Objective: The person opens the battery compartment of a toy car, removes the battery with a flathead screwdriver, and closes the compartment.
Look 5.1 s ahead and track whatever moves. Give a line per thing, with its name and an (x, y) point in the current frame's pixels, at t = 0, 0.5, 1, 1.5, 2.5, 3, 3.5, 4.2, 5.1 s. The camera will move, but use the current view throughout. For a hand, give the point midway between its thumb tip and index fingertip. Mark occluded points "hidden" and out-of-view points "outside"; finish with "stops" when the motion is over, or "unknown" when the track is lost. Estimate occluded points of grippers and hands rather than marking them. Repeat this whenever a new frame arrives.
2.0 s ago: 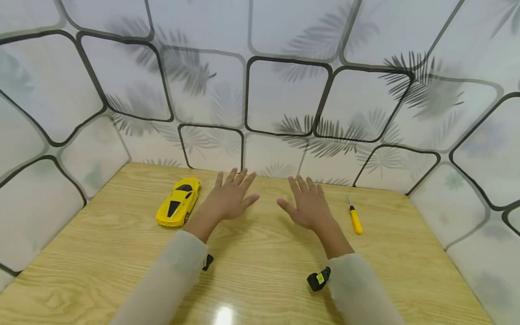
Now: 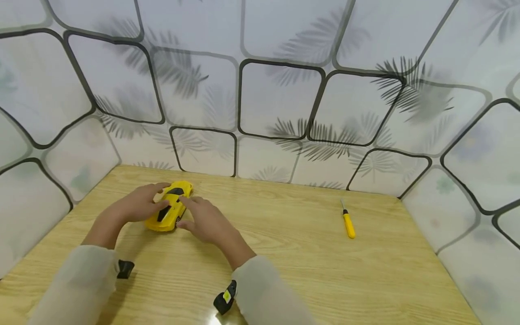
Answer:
yellow toy car: (171, 206) (169, 206) (169, 207) (172, 207) (189, 204) (202, 204) (215, 205) (233, 207) (258, 211)
left hand: (172, 194) (168, 201) (166, 203) (168, 203) (186, 202) (199, 201) (212, 201) (231, 202) (255, 206)
right hand: (178, 210) (174, 210) (173, 213) (176, 212) (194, 211) (208, 211) (221, 212) (240, 214) (265, 219)

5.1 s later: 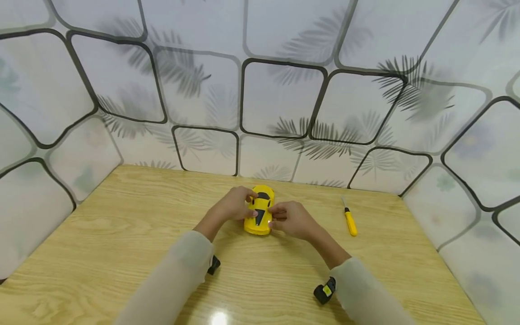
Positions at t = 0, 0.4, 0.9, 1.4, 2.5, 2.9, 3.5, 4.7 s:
yellow toy car: (260, 209) (268, 211) (274, 214) (274, 214) (279, 215) (280, 217) stops
left hand: (258, 205) (265, 207) (271, 210) (271, 210) (277, 217) (272, 211) (267, 210) (266, 214)
right hand: (267, 217) (277, 220) (284, 222) (281, 222) (290, 220) (291, 220) (294, 217) (286, 226)

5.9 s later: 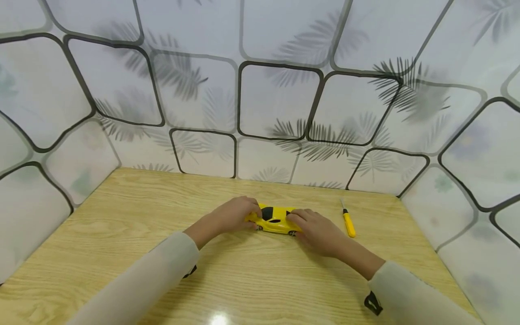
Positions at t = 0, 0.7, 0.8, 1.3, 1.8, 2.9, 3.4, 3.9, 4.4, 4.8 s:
yellow toy car: (275, 219) (273, 223) (273, 224) (271, 232) (269, 239) (269, 241) (269, 239) (270, 236) (269, 231) (270, 227)
left hand: (260, 224) (258, 228) (257, 229) (254, 238) (251, 247) (249, 248) (248, 244) (249, 240) (248, 233) (248, 229)
right hand: (290, 227) (291, 230) (291, 231) (289, 237) (288, 245) (290, 247) (291, 243) (290, 238) (290, 232) (293, 228)

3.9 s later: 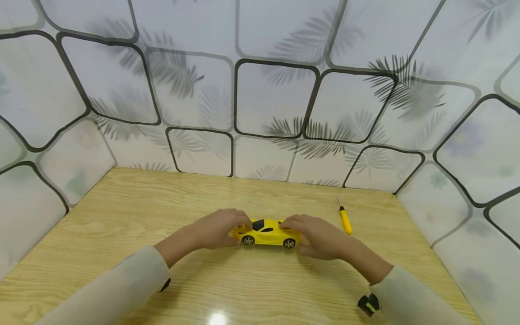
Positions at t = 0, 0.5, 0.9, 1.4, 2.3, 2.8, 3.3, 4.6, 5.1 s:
yellow toy car: (267, 234) (266, 229) (267, 225) (267, 220) (268, 215) (268, 214) (268, 213) (265, 210) (266, 209)
left hand: (246, 238) (245, 231) (246, 228) (245, 223) (245, 212) (245, 209) (244, 208) (243, 198) (243, 197)
right hand: (287, 236) (287, 230) (290, 226) (291, 222) (292, 213) (293, 212) (294, 213) (294, 207) (294, 205)

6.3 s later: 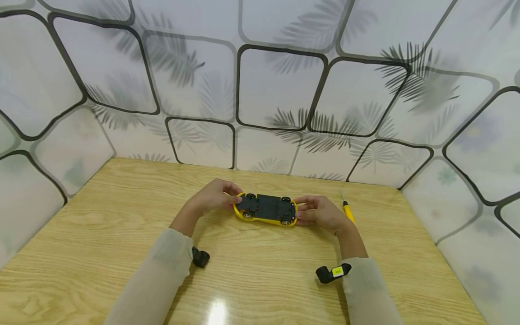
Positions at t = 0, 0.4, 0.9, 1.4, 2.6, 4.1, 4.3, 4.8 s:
left hand: (242, 198) (243, 196) (243, 193) (245, 189) (261, 214) (258, 213) (257, 211) (258, 209)
right hand: (295, 208) (295, 209) (297, 207) (293, 198) (275, 208) stops

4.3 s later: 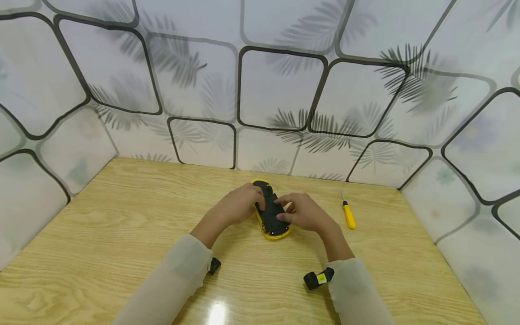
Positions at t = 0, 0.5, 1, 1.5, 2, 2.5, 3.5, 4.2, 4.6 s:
left hand: (258, 210) (258, 208) (258, 212) (259, 211) (258, 196) (258, 199) (255, 204) stops

